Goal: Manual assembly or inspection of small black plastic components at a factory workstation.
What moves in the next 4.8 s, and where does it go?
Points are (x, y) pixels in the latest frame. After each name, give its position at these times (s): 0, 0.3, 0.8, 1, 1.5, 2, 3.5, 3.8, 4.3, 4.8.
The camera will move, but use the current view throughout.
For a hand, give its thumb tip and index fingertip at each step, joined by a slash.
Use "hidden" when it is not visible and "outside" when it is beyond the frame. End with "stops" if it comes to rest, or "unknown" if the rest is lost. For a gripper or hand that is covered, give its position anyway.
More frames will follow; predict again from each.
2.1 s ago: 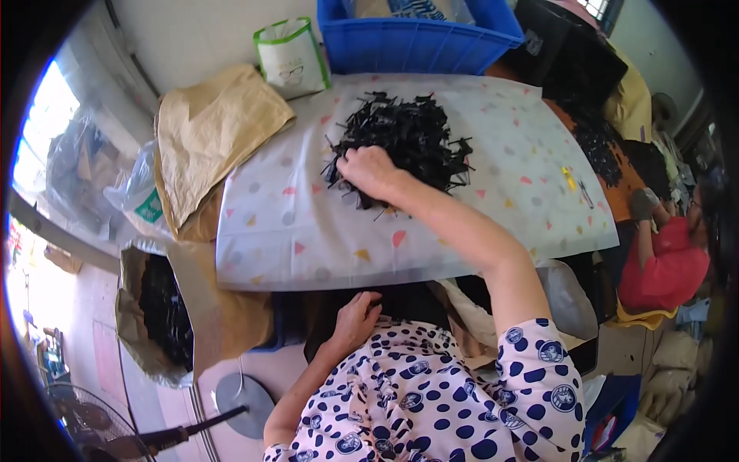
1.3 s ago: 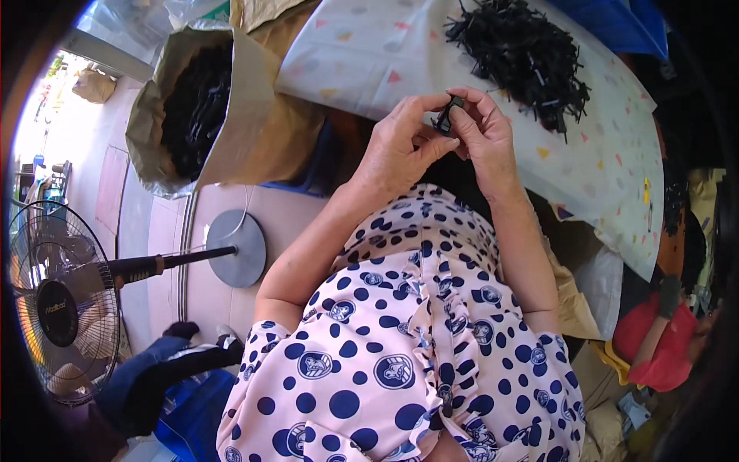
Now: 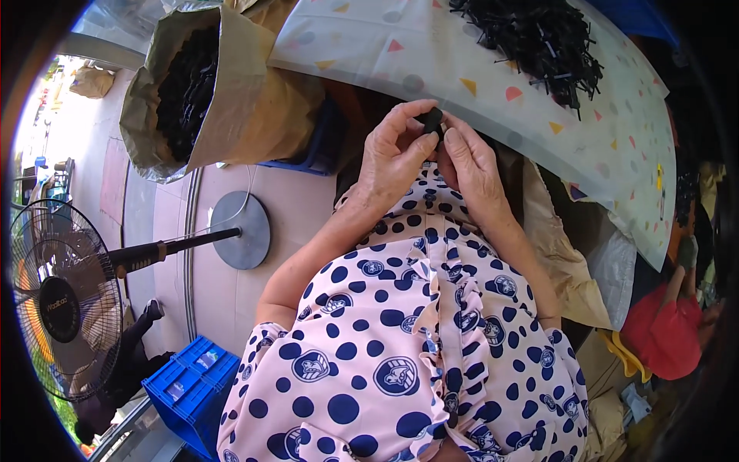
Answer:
small metal trimming blade: hidden (439, 130) (438, 134) (439, 135) (440, 138) (454, 132) (538, 70) (539, 67) (447, 106) (445, 114)
small black plastic part: (431, 120) (435, 126) (431, 138) (427, 123) (416, 120) (435, 147) (166, 67) hidden hidden hidden
small black plastic part: hidden hidden hidden hidden hidden hidden hidden hidden (436, 82) (438, 109)
left hand: (435, 139)/(433, 109) (434, 144)/(437, 114) (429, 144)/(442, 119) (424, 137)/(430, 108) (407, 125)/(416, 101) (434, 154)/(441, 129) (183, 63)/(168, 46) (247, 47)/(231, 20) (408, 77)/(432, 74) (437, 123)/(439, 100)
right hand: (450, 131)/(433, 118) (443, 135)/(428, 122) (441, 139)/(428, 133) (441, 136)/(430, 126) (449, 136)/(440, 130) (447, 141)/(442, 142) (525, 73)/(538, 81) (532, 68)/(541, 79) (446, 114)/(436, 113) (455, 113)/(435, 105)

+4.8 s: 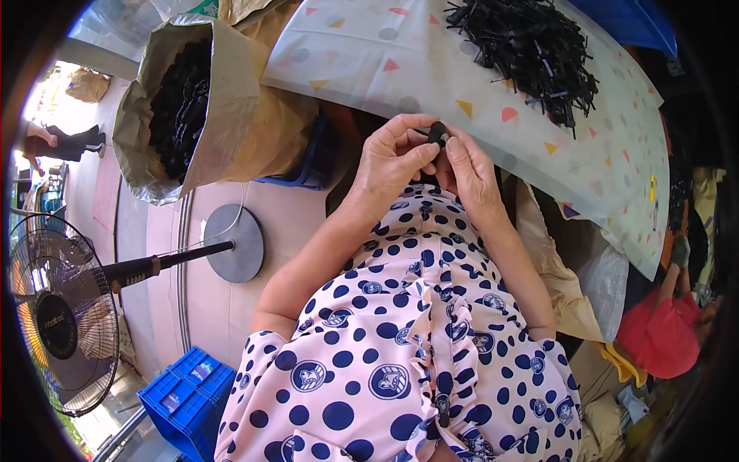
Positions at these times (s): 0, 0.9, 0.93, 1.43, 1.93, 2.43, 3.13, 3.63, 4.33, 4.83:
small metal trimming blade: (443, 137) (435, 141) (436, 140) (443, 146) (451, 148) (429, 156) (501, 84) hidden hidden hidden
small black plastic part: (436, 133) (434, 140) (435, 138) (429, 143) (433, 157) (419, 152) (196, 86) hidden hidden hidden
small black plastic part: hidden hidden hidden hidden hidden hidden hidden hidden (475, 81) (449, 83)
left hand: (435, 148)/(437, 124) (427, 150)/(438, 129) (427, 147)/(436, 125) (421, 145)/(426, 118) (434, 173)/(440, 146) (421, 165)/(425, 146) (225, 94)/(208, 71) (385, 131)/(391, 106) (413, 170)/(415, 164) (400, 165)/(400, 158)
right hand: (453, 138)/(433, 128) (439, 146)/(425, 138) (440, 145)/(427, 137) (453, 137)/(442, 136) (439, 154)/(438, 163) (433, 161)/(424, 159) (495, 93)/(501, 81) (508, 94)/(507, 88) (504, 68)/(499, 75) (485, 78)/(479, 94)

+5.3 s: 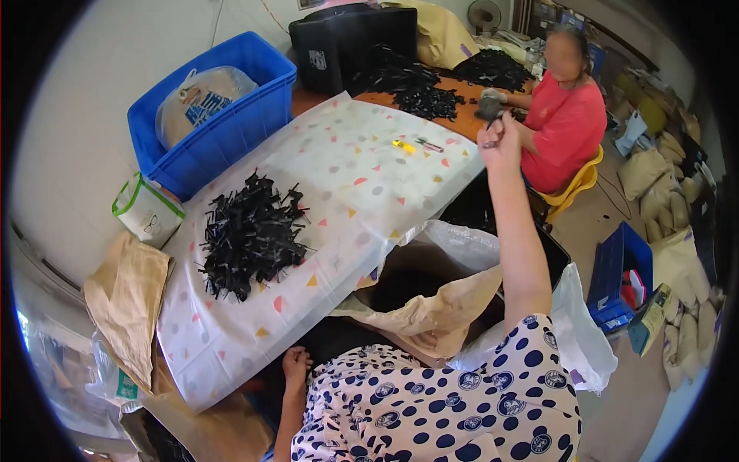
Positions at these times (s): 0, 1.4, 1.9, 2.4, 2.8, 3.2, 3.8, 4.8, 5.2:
small black plastic part: (494, 120) hidden hidden (285, 363) (283, 371) (291, 372) (284, 372) (263, 375) (280, 369)
left hand: (303, 353)/(303, 349) (303, 350)/(303, 347) (306, 369)/(305, 364) (305, 373)/(285, 356) (296, 376)/(279, 363) (306, 378)/(284, 359) (295, 376)/(279, 363) (273, 374)/(264, 369) (274, 375)/(272, 356)
right hand: (501, 111)/(498, 124) (307, 325)/(314, 332) (305, 354)/(313, 358) (290, 367)/(295, 366) (293, 368)/(298, 370) (295, 371)/(298, 368) (290, 368)/(293, 371) (287, 364)/(287, 365) (283, 358)/(284, 359)

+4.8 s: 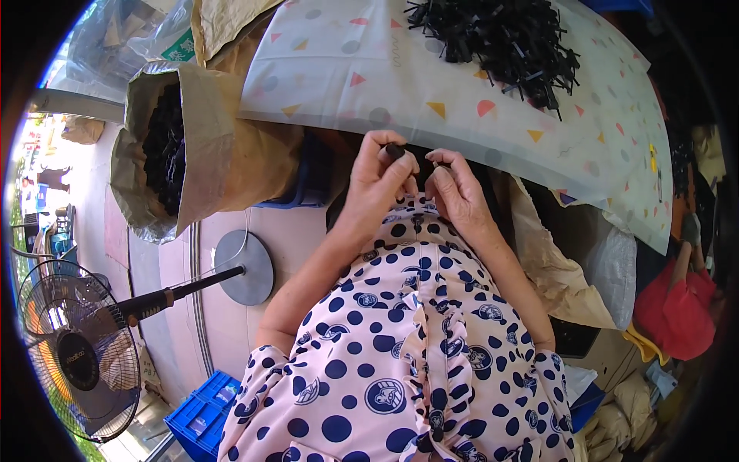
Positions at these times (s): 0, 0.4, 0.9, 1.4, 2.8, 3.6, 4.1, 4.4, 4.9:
small metal trimming blade: (442, 164) (443, 169) (458, 163) (426, 169) hidden hidden hidden hidden hidden
small black plastic part: (395, 151) (425, 168) (434, 186) (420, 167) hidden hidden hidden hidden hidden
left hand: (409, 163)/(404, 147) (416, 168)/(430, 145) (441, 192)/(454, 164) (416, 181)/(425, 152) (217, 148)/(212, 114) (164, 172)/(158, 154) (255, 75)/(272, 37) (401, 55)/(410, 38) (469, 57)/(451, 44)
right hand: (436, 170)/(428, 169) (450, 165)/(441, 163) (442, 176)/(439, 172) (431, 171)/(417, 160) (415, 162)/(406, 161) outside unknown

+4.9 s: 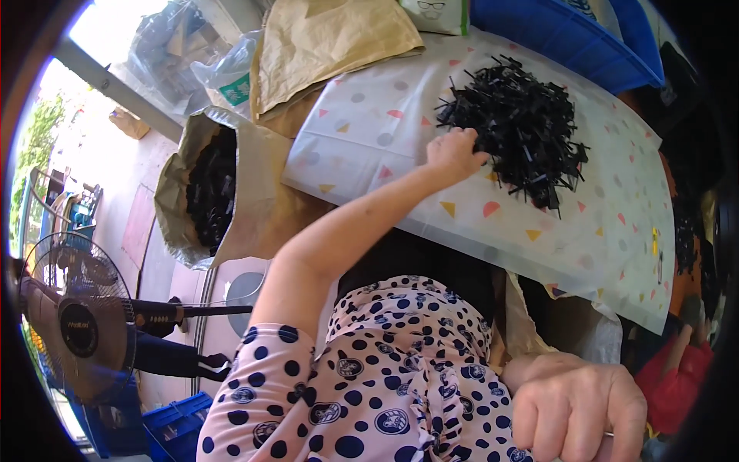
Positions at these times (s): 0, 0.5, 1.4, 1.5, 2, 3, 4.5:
small metal trimming blade: hidden hidden outside hidden hidden (444, 263) (435, 255)
small black plastic part: hidden hidden (457, 183) (460, 205) (455, 276) (434, 255) (422, 250)
left hand: (487, 158)/(474, 143) (483, 162)/(477, 153) (455, 192)/(452, 175) (457, 217)/(459, 199) (440, 279)/(453, 270) (431, 270)/(442, 244) (423, 261)/(427, 238)

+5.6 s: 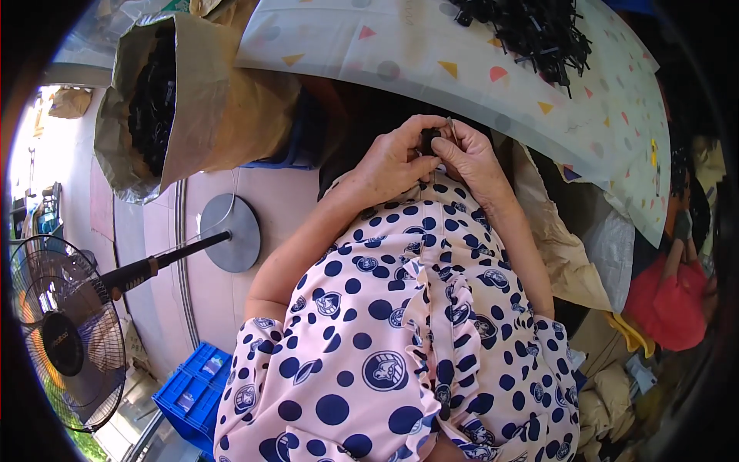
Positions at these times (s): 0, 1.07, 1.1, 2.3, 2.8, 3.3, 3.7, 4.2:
small metal trimming blade: (451, 129) (501, 84) (526, 76) (453, 112) (452, 120) (439, 133) (441, 126) (444, 138)
small black plastic part: (428, 140) (413, 131) (414, 137) hidden hidden hidden hidden (404, 157)
small black plastic part: hidden hidden hidden (427, 118) (434, 131) (431, 131) (434, 129) (426, 118)
left hand: (434, 156)/(445, 125) (423, 121)/(420, 118) (421, 119)/(419, 121) (436, 139)/(434, 105) (437, 147)/(441, 118) (432, 146)/(439, 124) (434, 137)/(438, 115) (425, 121)/(437, 99)
right hand: (435, 135)/(433, 139) (495, 89)/(492, 82) (512, 79)/(511, 74) (434, 123)/(437, 115) (445, 130)/(448, 141) (445, 138)/(439, 140) (444, 132)/(438, 130) (459, 126)/(449, 126)

